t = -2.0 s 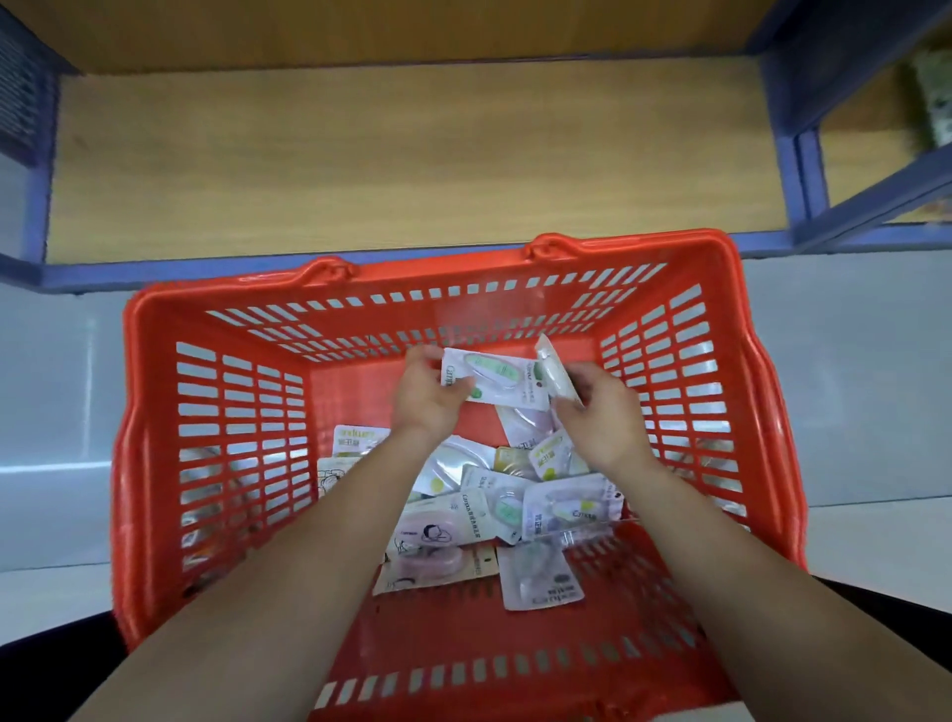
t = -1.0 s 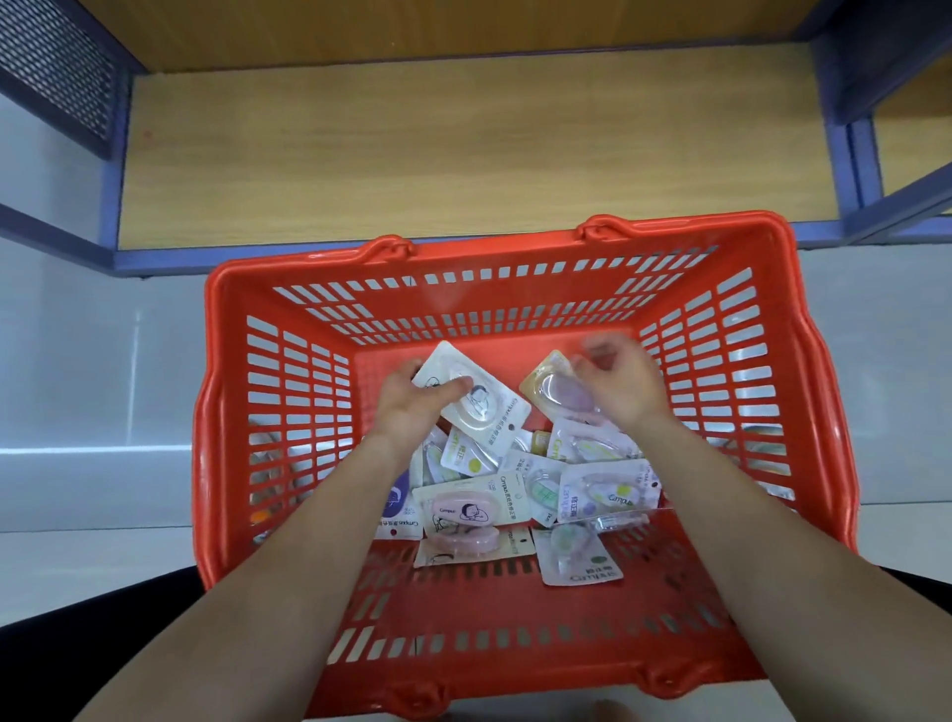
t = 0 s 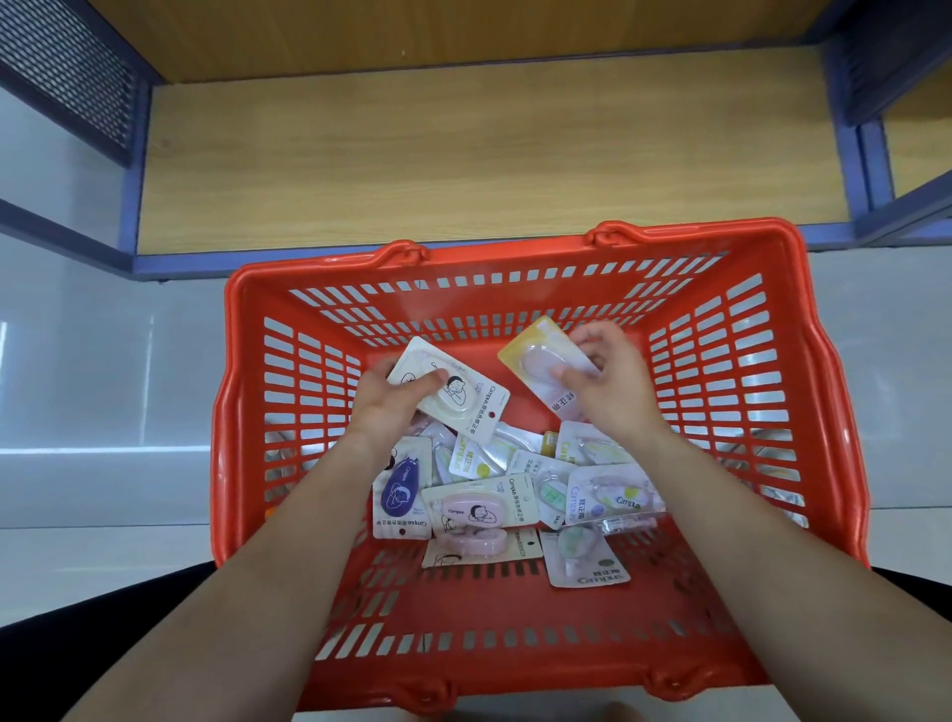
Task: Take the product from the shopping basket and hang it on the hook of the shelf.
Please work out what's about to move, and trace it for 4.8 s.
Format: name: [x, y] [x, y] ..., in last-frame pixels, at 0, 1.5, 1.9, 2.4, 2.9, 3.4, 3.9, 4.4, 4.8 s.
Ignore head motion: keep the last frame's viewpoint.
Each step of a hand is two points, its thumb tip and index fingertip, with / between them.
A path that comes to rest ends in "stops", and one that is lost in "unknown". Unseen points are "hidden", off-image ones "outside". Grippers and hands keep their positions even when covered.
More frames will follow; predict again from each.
white cartoon correction tape pack: [448, 389] [467, 377] [459, 389] hidden hidden hidden hidden hidden hidden
pink and yellow correction tape pack: [547, 366] [497, 384] [491, 390] [447, 357] hidden hidden hidden hidden hidden
yellow correction tape pack: [592, 445] [589, 440] [574, 394] [599, 393] hidden hidden [922, 255] hidden hidden
left hand: [446, 373]/[427, 365] [494, 417]/[478, 398] [497, 420]/[468, 390] [466, 450]/[419, 342] unknown
right hand: [553, 372]/[570, 347] [585, 428]/[588, 404] [583, 386]/[573, 371] [609, 358]/[569, 345] unknown

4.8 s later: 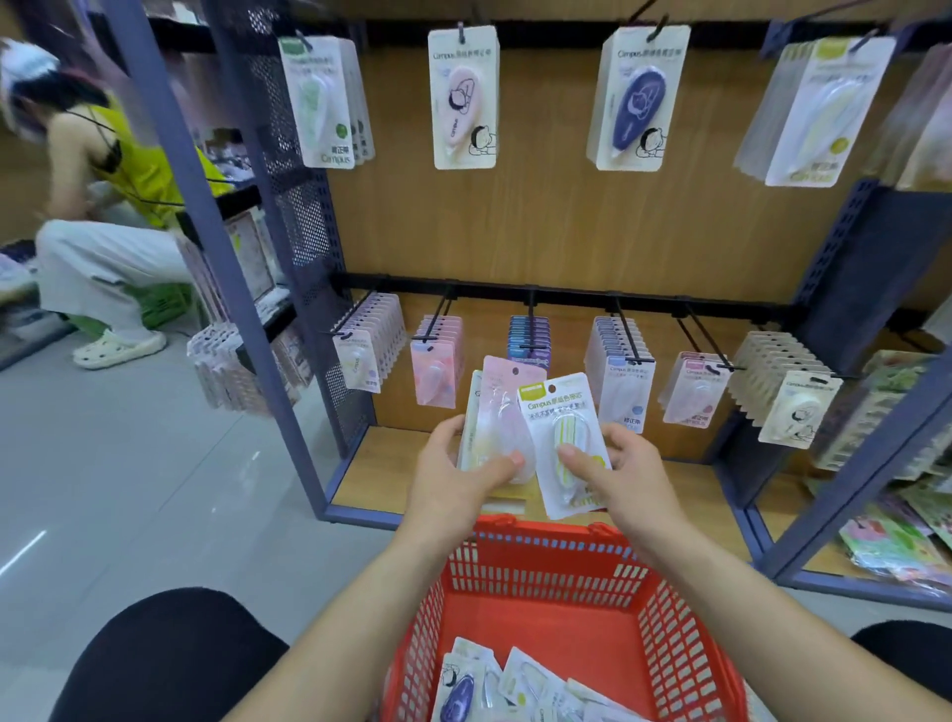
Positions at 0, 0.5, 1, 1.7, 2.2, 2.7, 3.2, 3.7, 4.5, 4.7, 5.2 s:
green correction tape pack: [472, 427] [442, 288] hidden hidden hidden [860, 122] [838, 129] [809, 288] [756, 410] [760, 405] [706, 388]
white cartoon correction tape pack: hidden hidden [626, 207] [668, 181] [803, 190] [850, 169] [842, 173] [840, 319] [814, 421] [805, 414] [807, 403]
pink and yellow correction tape pack: [506, 421] [489, 296] [651, 198] [691, 184] [835, 193] outside [949, 139] stops
yellow correction tape pack: [567, 445] [556, 316] [831, 130] [812, 125] [809, 117] stops
left hand: [527, 463]/[491, 425] [505, 325]/[468, 287] [685, 208]/[641, 171] [729, 181]/[691, 157] [860, 165]/[790, 167] [872, 154]/[831, 134] [864, 154]/[813, 136] [795, 302]/[776, 286] [734, 429]/[724, 413] [738, 423]/[729, 406] [681, 407]/[673, 388]
right hand: [560, 449]/[566, 435] [559, 321]/[547, 311] [865, 122]/[894, 100] [827, 143]/[849, 140] [894, 186]/[879, 198] outside outside [863, 321]/[868, 316] [837, 419]/[836, 413] [827, 409]/[828, 403] [736, 404]/[739, 404]

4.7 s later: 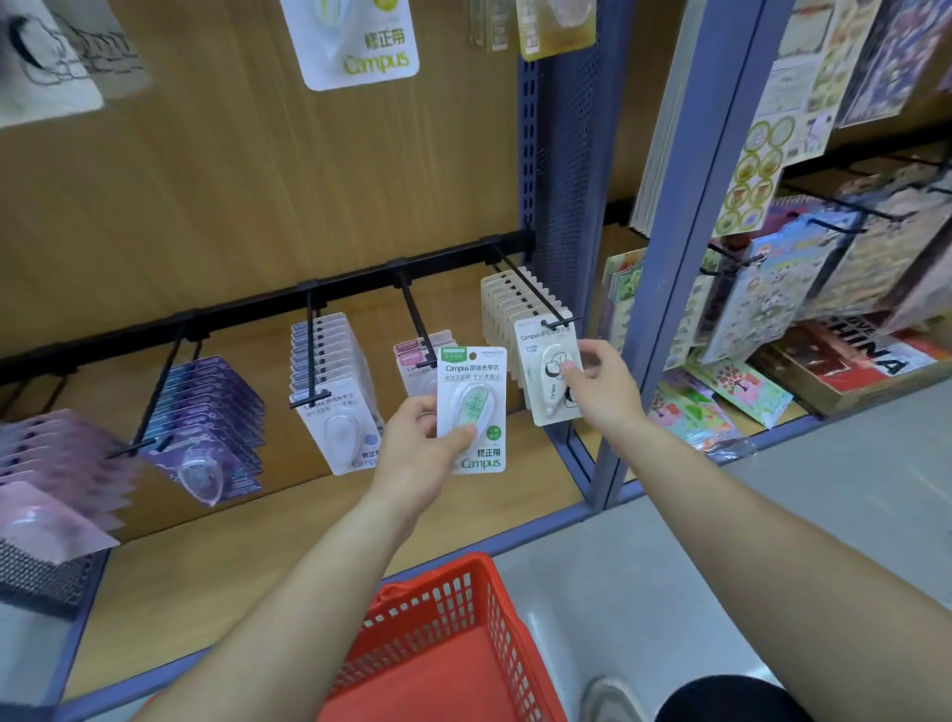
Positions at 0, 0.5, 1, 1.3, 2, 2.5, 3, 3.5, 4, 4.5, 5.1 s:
green correction tape pack: [472, 409] [349, 455] outside hidden outside outside outside outside hidden hidden hidden
left hand: [469, 428]/[456, 408] [356, 471]/[343, 443] outside outside outside outside outside outside outside outside outside
right hand: [568, 358]/[570, 348] [438, 424]/[450, 416] outside outside outside outside outside outside outside/[377, 680] outside outside

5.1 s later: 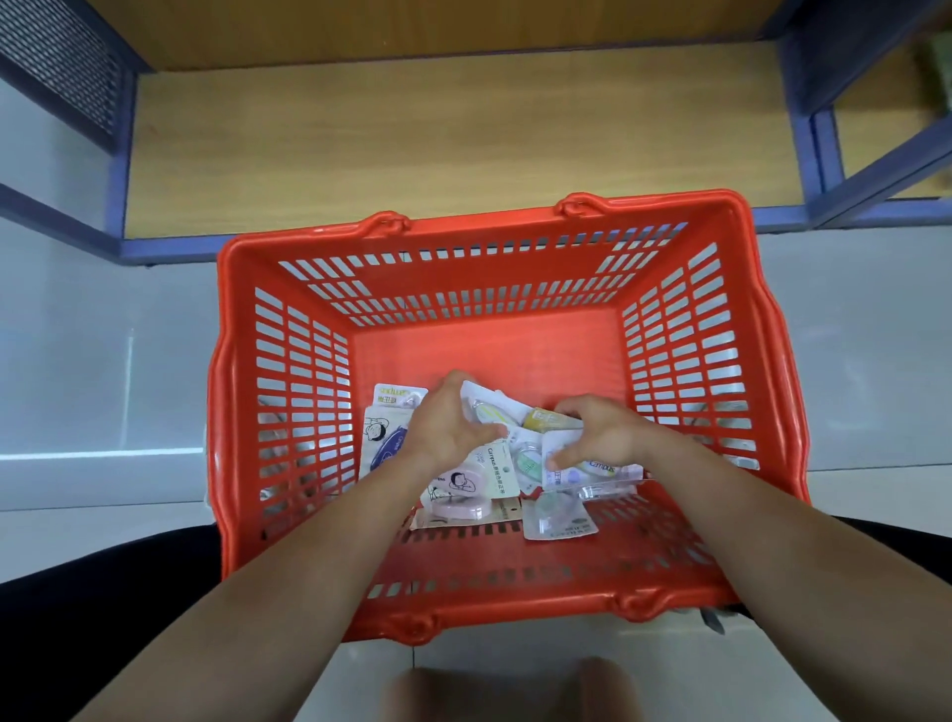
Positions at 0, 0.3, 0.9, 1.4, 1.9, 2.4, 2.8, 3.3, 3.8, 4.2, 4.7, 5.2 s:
green correction tape pack: [522, 456] [484, 396] [461, 361] [464, 352] [458, 351] [464, 382] [458, 380] [460, 363] [462, 376] [452, 373] [446, 360] [482, 378]
yellow correction tape pack: [495, 409] [449, 356] [414, 353] [417, 343] hidden hidden hidden hidden hidden hidden hidden hidden
lavender correction tape pack: [573, 454] [565, 399] [550, 386] [538, 371] [532, 367] [525, 372] [524, 370] [529, 395] [524, 395] [529, 368] [541, 360] [539, 372]
pink and yellow correction tape pack: [552, 421] [546, 345] [569, 353] hidden hidden hidden hidden [556, 370] [552, 370] [552, 335] [567, 326] [531, 323]
left hand: [505, 427]/[475, 386] [444, 367]/[419, 358] [464, 366]/[399, 344] [444, 371]/[414, 329] [459, 359]/[430, 344] [478, 384]/[452, 355] [472, 378]/[447, 360] [471, 382]/[457, 360] [471, 377]/[453, 366] [463, 368]/[441, 359] [460, 373]/[442, 352] [492, 383]/[477, 366]
right hand: [545, 468]/[551, 437] [538, 366]/[550, 361] [545, 396]/[557, 362] [537, 374]/[541, 346] [531, 377]/[528, 337] [520, 379]/[522, 344] [526, 378]/[530, 339] [524, 396]/[530, 361] [512, 384]/[527, 357] [534, 372]/[556, 331] [552, 364]/[568, 314] [530, 365]/[542, 338]

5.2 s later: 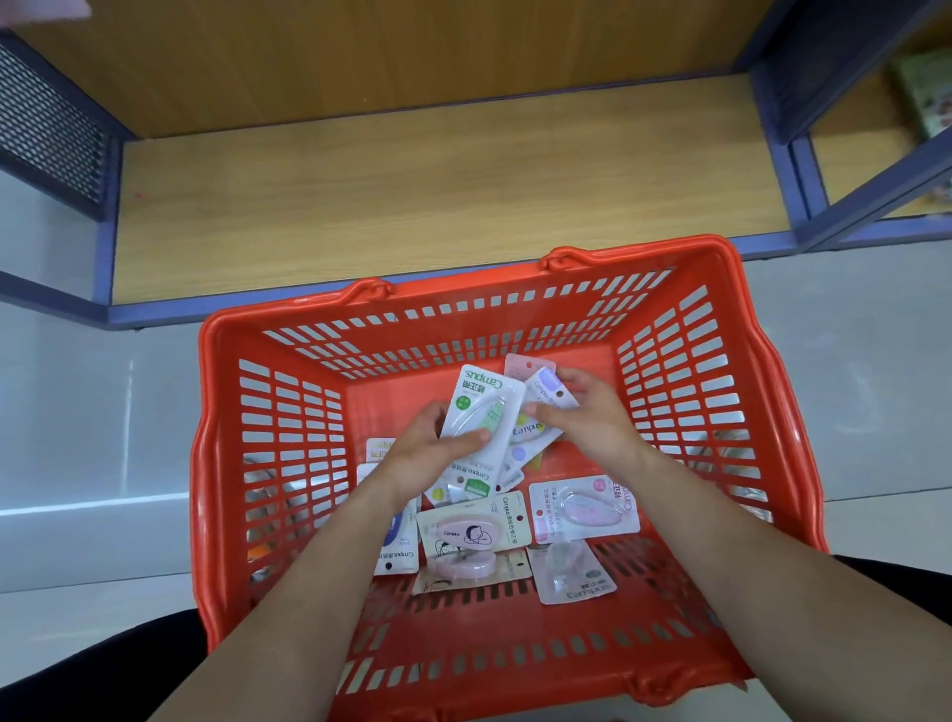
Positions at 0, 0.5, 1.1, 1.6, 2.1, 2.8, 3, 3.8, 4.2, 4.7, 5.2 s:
green correction tape pack: [479, 429] [472, 425] hidden [563, 540] [536, 721] hidden hidden hidden hidden hidden hidden
pink and yellow correction tape pack: [525, 371] [517, 416] stops
right hand: [527, 411]/[538, 381] [545, 391]/[559, 367] unknown

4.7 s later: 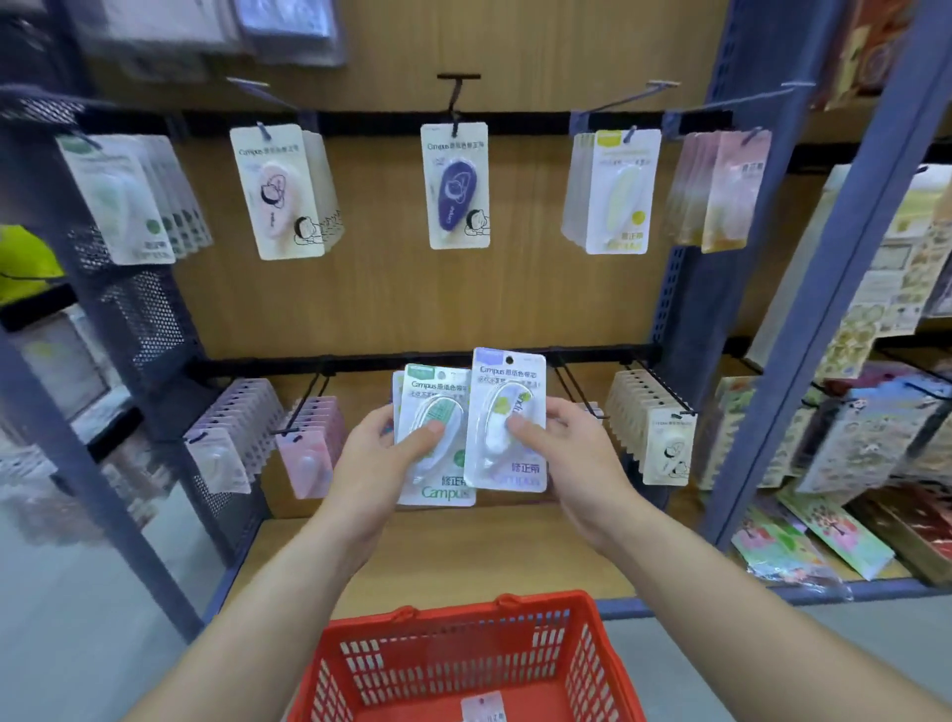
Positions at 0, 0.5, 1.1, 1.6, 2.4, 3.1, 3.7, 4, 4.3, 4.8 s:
green correction tape pack: [436, 435] [225, 383] [236, 584] [149, 570] [108, 562] [241, 509] [244, 562] [344, 528] [447, 518] [541, 502]
yellow correction tape pack: [399, 408] [166, 361] [201, 553] [110, 547] [66, 547] [165, 553] [177, 522] [277, 536] [389, 515] [482, 492]
lavender correction tape pack: [507, 420] [342, 349] [341, 554] [265, 520] [215, 466] [206, 464] stops
left hand: [438, 425]/[436, 409] [227, 373]/[208, 347] [238, 571]/[238, 555] [159, 555]/[148, 536] [112, 556]/[100, 544] [167, 567]/[161, 526] [194, 518]/[186, 505] [286, 512]/[288, 500] [399, 499]/[398, 487] [488, 470]/[494, 467]
right hand: [509, 421]/[513, 409] [347, 344]/[347, 345] [346, 555]/[353, 545] [268, 518]/[276, 511] [216, 478]/[244, 467] [243, 503]/[237, 496] [249, 548]/[252, 543] [350, 517]/[351, 504] [446, 501]/[450, 494] [548, 476]/[543, 497]

